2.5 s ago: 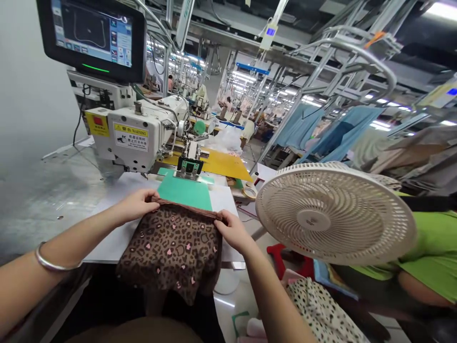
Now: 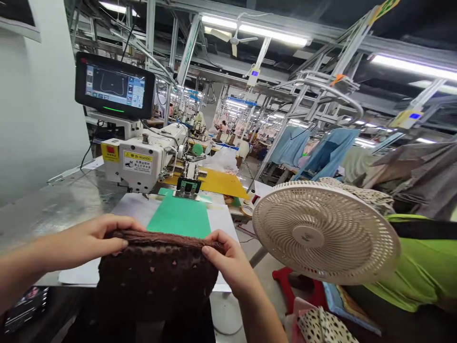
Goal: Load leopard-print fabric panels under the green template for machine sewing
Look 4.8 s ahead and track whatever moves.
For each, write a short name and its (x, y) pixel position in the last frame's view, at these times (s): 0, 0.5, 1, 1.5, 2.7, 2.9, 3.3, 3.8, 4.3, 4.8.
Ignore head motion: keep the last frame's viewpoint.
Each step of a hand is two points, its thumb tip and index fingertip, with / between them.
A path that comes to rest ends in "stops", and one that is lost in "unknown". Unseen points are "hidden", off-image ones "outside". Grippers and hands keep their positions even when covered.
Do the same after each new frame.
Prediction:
brown leopard-print fabric panel: (156, 284) (74, 276) (89, 265) (88, 264) (95, 240) (95, 241) (95, 241) (93, 245) (92, 246) (86, 246)
left hand: (131, 245)/(145, 239) (46, 226)/(59, 228) (85, 243)/(101, 226) (85, 252)/(100, 228) (46, 275)/(55, 264) (27, 290)/(43, 283) (32, 294)/(51, 285) (115, 251)/(130, 234) (110, 259)/(128, 238) (126, 245)/(140, 228)
right hand: (201, 247)/(206, 247) (137, 222)/(131, 223) (103, 250)/(111, 230) (99, 239)/(108, 219) (128, 267)/(122, 260) (135, 263)/(129, 267) (145, 258)/(136, 257) (138, 262)/(131, 262) (146, 266)/(137, 260) (145, 268)/(137, 265)

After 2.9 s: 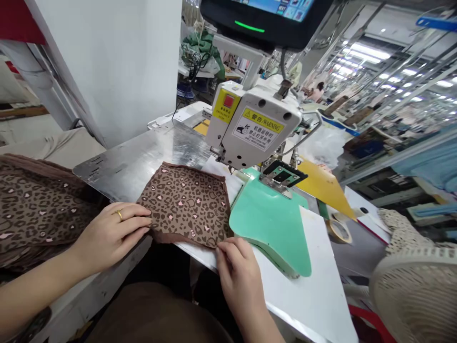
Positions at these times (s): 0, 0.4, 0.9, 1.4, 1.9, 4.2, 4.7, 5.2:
brown leopard-print fabric panel: (187, 205) (188, 206) (184, 207) (184, 208) (180, 207) (227, 257) (250, 272) (258, 273)
left hand: (141, 227)/(150, 225) (144, 234)/(156, 232) (199, 220)/(212, 207) (196, 228)/(212, 212) (211, 220)/(224, 207) (212, 214)/(213, 210) unknown
right hand: (222, 250)/(216, 250) (234, 251)/(224, 243) (225, 249)/(217, 244) (232, 258)/(222, 245) (232, 261)/(224, 253) (298, 300)/(288, 280) (311, 312)/(304, 290) (297, 301)/(287, 270)

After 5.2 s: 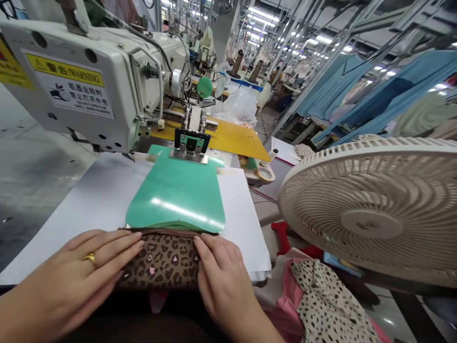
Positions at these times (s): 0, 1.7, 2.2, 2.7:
brown leopard-print fabric panel: (159, 261) (227, 232) (227, 219) (228, 214)
right hand: (206, 262)/(196, 238) (219, 197)/(211, 182) (220, 188)/(216, 175) (222, 187)/(217, 176)

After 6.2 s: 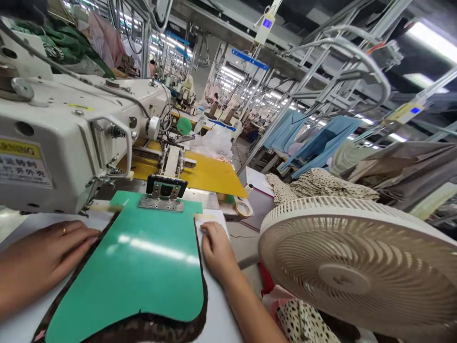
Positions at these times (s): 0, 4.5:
brown leopard-print fabric panel: (146, 326) (143, 310)
right hand: (209, 233)/(201, 227) (200, 331)/(190, 336)

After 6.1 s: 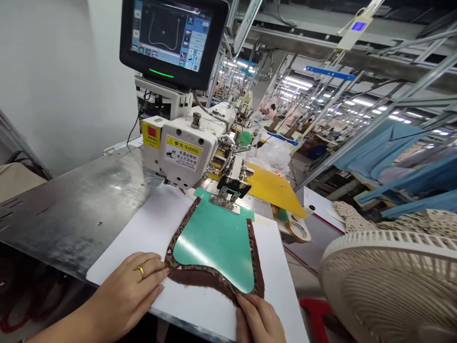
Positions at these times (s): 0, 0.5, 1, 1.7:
left hand: (156, 279)/(173, 271) (161, 279)/(180, 268) (165, 264)/(181, 242) (210, 286)/(224, 276)

